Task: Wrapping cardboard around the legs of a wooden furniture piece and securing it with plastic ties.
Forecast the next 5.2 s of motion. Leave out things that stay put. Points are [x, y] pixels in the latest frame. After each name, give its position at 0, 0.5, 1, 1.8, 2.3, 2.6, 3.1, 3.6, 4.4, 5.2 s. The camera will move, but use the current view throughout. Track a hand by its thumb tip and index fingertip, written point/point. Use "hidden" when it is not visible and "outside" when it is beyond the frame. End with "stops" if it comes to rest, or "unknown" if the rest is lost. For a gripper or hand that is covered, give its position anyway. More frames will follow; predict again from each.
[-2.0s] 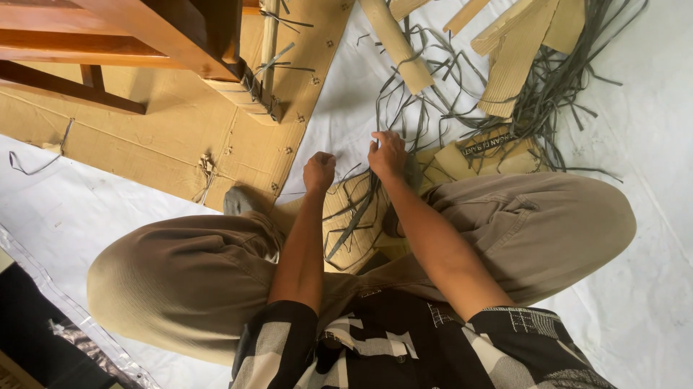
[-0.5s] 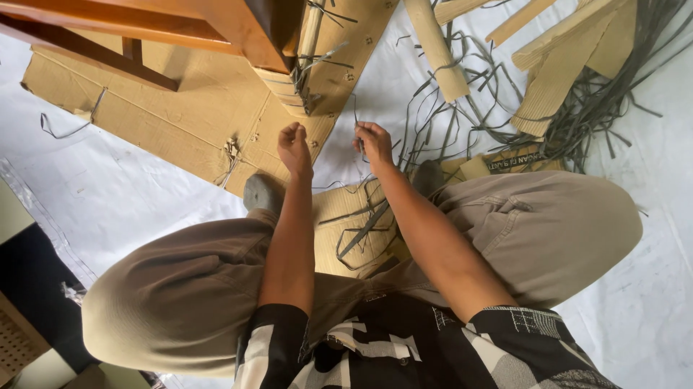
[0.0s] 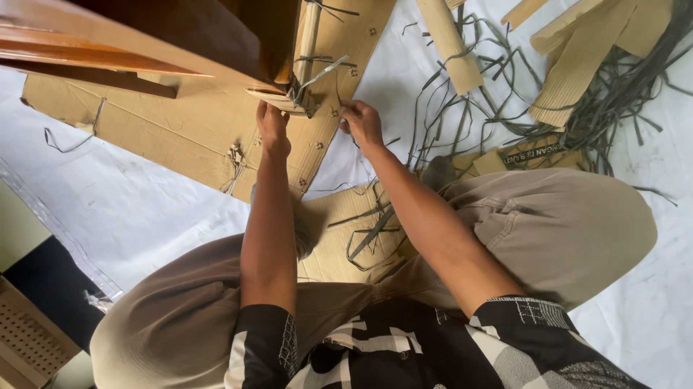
short dark grey plastic tie: [341, 106] [318, 106] [297, 107] [318, 156] [319, 184] [319, 186] [321, 183] [319, 178] [318, 177] [313, 171]
left hand: [272, 95]/[274, 93] [287, 69]/[289, 74] [280, 106]/[279, 115] [308, 160]/[305, 157] [318, 178]/[316, 177] [321, 181]/[318, 180] [321, 183]/[320, 186] [324, 185]/[325, 186] [309, 178]/[314, 179] [317, 176]/[315, 169]
right hand: [338, 110]/[339, 104] [316, 103]/[318, 100] [317, 102]/[317, 97] [334, 172]/[331, 170] [324, 204]/[322, 203] [327, 207]/[324, 204] [337, 196]/[334, 191] [319, 181]/[318, 176] [321, 181]/[322, 182] [321, 179]/[317, 175]

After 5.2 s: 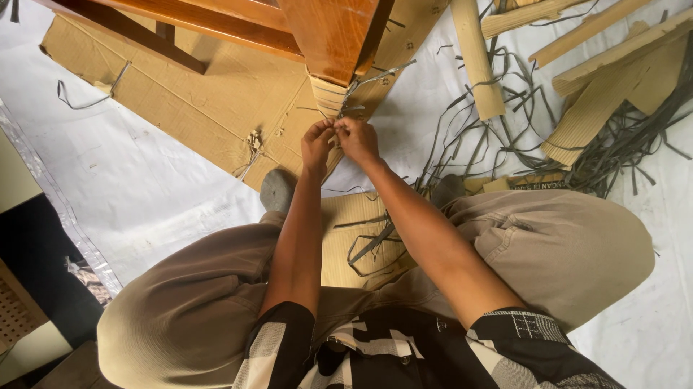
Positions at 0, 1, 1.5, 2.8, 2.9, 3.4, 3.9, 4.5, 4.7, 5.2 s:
left hand: [335, 128]/[333, 122] [330, 137]/[333, 135] [322, 127]/[320, 133] [315, 126]/[317, 127] [318, 131]/[320, 130] [339, 132]/[338, 130] [320, 112]/[331, 121] [333, 113]/[331, 115] stops
right hand: [337, 132]/[335, 128] [348, 115]/[352, 109] [350, 111]/[351, 109] [350, 114]/[352, 112] [346, 120]/[347, 114] [340, 126]/[340, 116] [335, 123]/[338, 117] [336, 121]/[335, 121] [338, 117]/[341, 117] [337, 119]/[335, 113]

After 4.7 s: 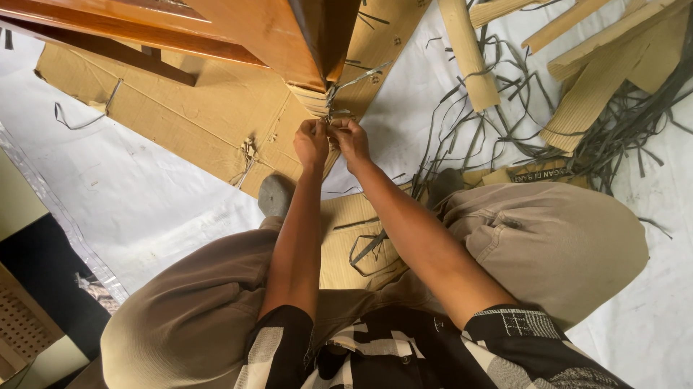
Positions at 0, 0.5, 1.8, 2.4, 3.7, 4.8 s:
short dark grey plastic tie: [328, 121] [327, 121] [328, 118] [334, 130] [331, 130] [326, 136]
left hand: [320, 121]/[321, 125] [320, 122]/[321, 124] [305, 117]/[306, 118] [330, 125]/[332, 126] [327, 125]/[326, 127] [324, 155]/[323, 148]
right hand: [327, 126]/[331, 124] [326, 128]/[324, 122] [346, 127]/[350, 128] [341, 142]/[345, 142] [341, 150]/[344, 152] [357, 181]/[357, 178]

